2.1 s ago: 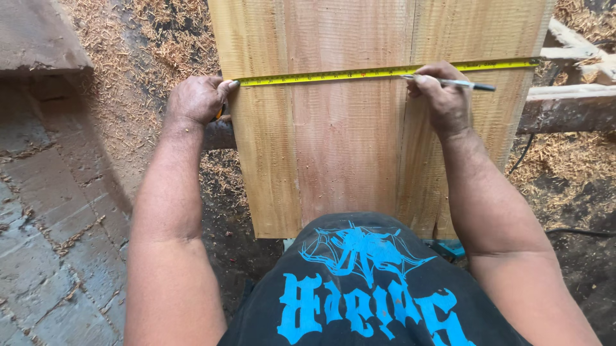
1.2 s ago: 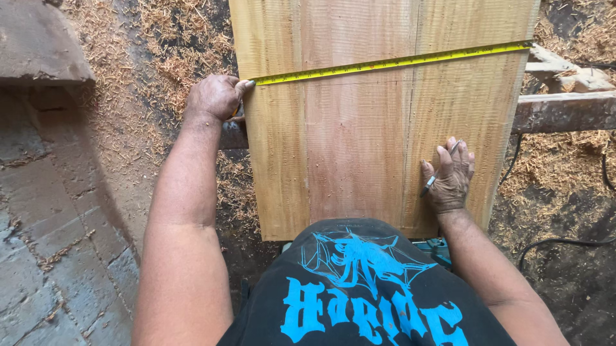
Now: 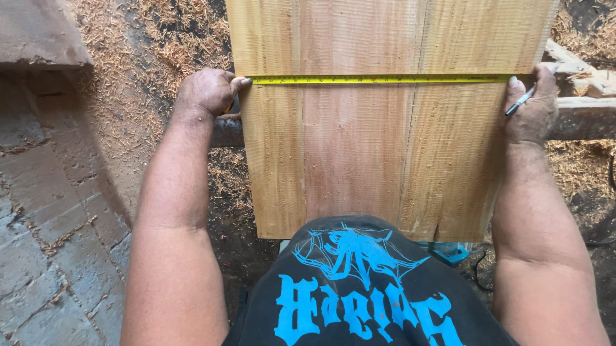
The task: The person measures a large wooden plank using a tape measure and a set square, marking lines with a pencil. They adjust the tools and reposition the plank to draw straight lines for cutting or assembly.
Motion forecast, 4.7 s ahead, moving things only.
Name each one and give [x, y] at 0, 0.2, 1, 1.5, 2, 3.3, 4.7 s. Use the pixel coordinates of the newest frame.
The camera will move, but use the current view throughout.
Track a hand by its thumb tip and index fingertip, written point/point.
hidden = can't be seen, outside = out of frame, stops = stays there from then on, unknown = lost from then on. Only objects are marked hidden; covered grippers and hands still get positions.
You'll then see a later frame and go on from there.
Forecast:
yellow and black tape measure: [231, 102] [230, 107] [232, 107] [234, 110] [234, 109] [230, 110] [308, 248]
white pen with black cap: [521, 100] [520, 104] [529, 111] [510, 132] [423, 134] [389, 108] [490, 205]
left hand: [249, 80]/[236, 86] [248, 85]/[235, 90] [250, 86]/[238, 92] [252, 90]/[238, 96] [252, 90]/[240, 94] [246, 88]/[234, 95] [317, 248]/[321, 242]
right hand: [515, 85]/[534, 65] [517, 89]/[541, 72] [529, 93]/[535, 89] [515, 101]/[509, 93] [401, 119]/[403, 115] [368, 99]/[369, 97] [484, 195]/[458, 197]

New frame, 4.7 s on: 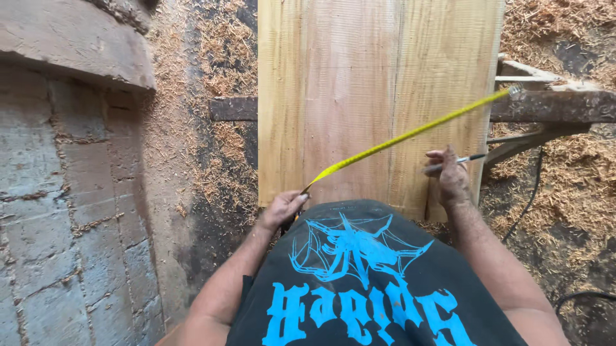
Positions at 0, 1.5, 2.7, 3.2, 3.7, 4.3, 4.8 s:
yellow and black tape measure: [298, 200] [299, 230] [275, 223] [236, 205] [207, 203] [199, 199] [218, 189]
white pen with black cap: [458, 161] [421, 52] [442, 144] [379, 199] [374, 195] stops
left hand: [306, 198]/[311, 198] [306, 241]/[307, 242] [283, 220]/[281, 216] [246, 191]/[248, 198] [217, 185]/[218, 195] [210, 181]/[210, 192] [221, 188]/[224, 194]
right hand: [450, 149]/[432, 158] [401, 57]/[400, 57] [428, 132]/[437, 124] [361, 194]/[393, 182] [354, 193]/[391, 179] stops

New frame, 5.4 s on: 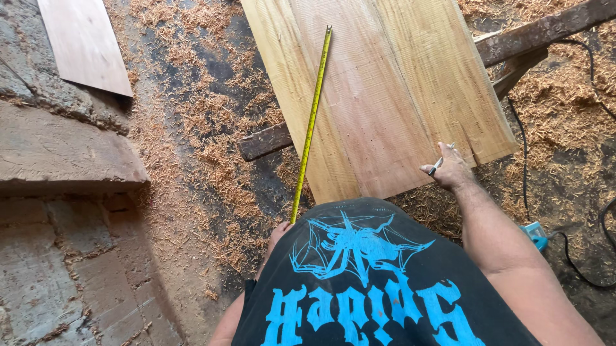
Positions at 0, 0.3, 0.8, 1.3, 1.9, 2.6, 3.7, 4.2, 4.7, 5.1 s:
yellow and black tape measure: [292, 224] [290, 226] [288, 223] [287, 224] [286, 225] [274, 236] [270, 253] [283, 263] [312, 269] hidden
white pen with black cap: [438, 163] [439, 163] [438, 165] [439, 166] [439, 165] [439, 164] [438, 176] [450, 162] [495, 127] [497, 127]
left hand: [296, 224]/[300, 226] [298, 223]/[299, 224] [297, 217]/[297, 215] [295, 216]/[295, 214] [294, 215]/[293, 216] [278, 225]/[272, 216] [278, 238]/[270, 231] [287, 246]/[277, 242] [314, 262]/[303, 260] [336, 262]/[319, 261]
right hand: [420, 167]/[444, 142] [421, 168]/[444, 142] [420, 169]/[443, 143] [421, 171]/[443, 145] [421, 170]/[444, 144] [420, 169]/[444, 142] [420, 179]/[444, 153] [437, 158]/[455, 139] [476, 118]/[488, 122] [478, 117]/[489, 124]

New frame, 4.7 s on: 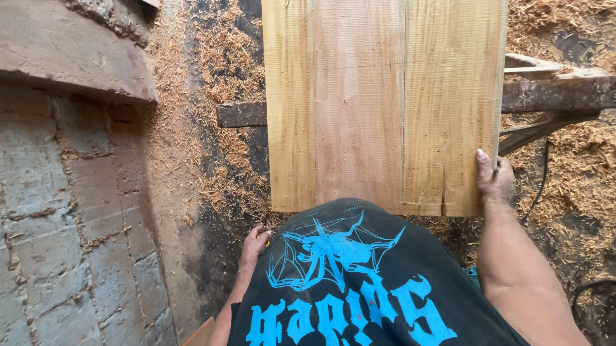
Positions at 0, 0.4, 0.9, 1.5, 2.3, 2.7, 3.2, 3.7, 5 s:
yellow and black tape measure: [267, 236] hidden hidden hidden [144, 200] [112, 108] outside outside outside
white pen with black cap: [498, 167] [500, 168] [500, 170] [374, 161] [335, 163] [284, 75] outside outside outside
left hand: [270, 231]/[263, 225] [288, 239]/[276, 231] [284, 246]/[279, 238] [227, 257]/[227, 252] [166, 198]/[168, 189] [145, 118]/[151, 113] outside outside outside
right hand: [480, 151]/[495, 159] [482, 151]/[495, 161] [483, 151]/[500, 161] [361, 162]/[375, 147] [321, 163]/[345, 145] [283, 69]/[287, 63] outside outside outside

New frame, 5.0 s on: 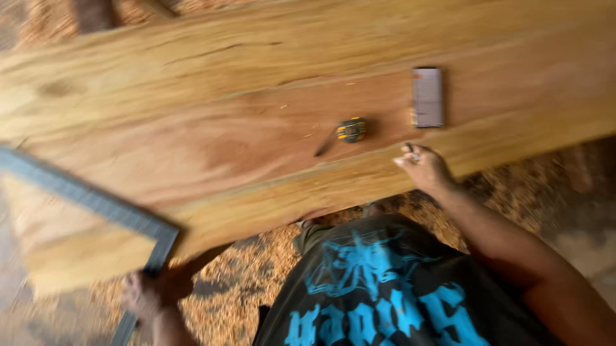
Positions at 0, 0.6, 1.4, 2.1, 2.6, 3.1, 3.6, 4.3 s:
white pen with black cap: [412, 151] [518, 127] [603, 180] [541, 116] [545, 125] [537, 134] [542, 135] [542, 136]
black metal set square: [111, 207] [261, 151] [596, 26] [490, 17] [485, 30] [485, 27] [494, 36] [498, 36]
left hand: [174, 276]/[143, 276] [179, 187]/[138, 193] [570, 13]/outside outside outside outside outside outside
right hand: [398, 163]/[404, 157] [508, 121]/[498, 110] [597, 176]/[576, 174] [530, 110]/[522, 111] [532, 119]/[530, 116] [520, 133]/[537, 119] [526, 135]/[542, 119] [525, 136]/[544, 119]

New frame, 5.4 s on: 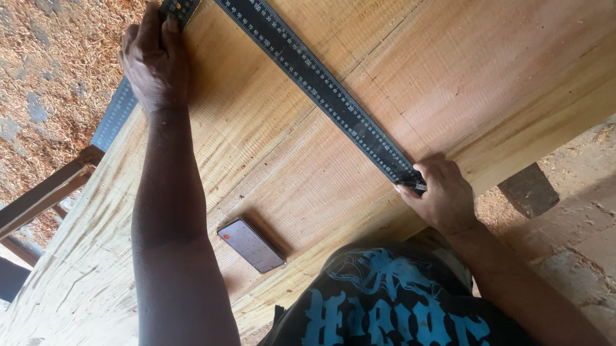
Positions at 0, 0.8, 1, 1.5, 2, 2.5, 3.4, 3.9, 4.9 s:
white pen with black cap: [418, 185] [488, 148] [441, 167] [404, 185] [403, 186] [413, 183] [402, 146] [412, 108] [425, 188]
left hand: [166, 23]/[155, 4] [164, 25]/[154, 6] [164, 28]/[158, 11] [162, 28]/[158, 16] [161, 28]/[159, 11] [165, 29]/[155, 3] [167, 29]/[163, 12] [168, 25]/[168, 17] [166, 24]/[166, 10]
right hand: [399, 187]/[418, 167] [472, 133]/[462, 132] [421, 157]/[423, 142] [387, 187]/[388, 170] [388, 188]/[388, 171] [396, 182]/[397, 163] [383, 136]/[384, 127] [393, 101]/[391, 97] [403, 197]/[410, 175]

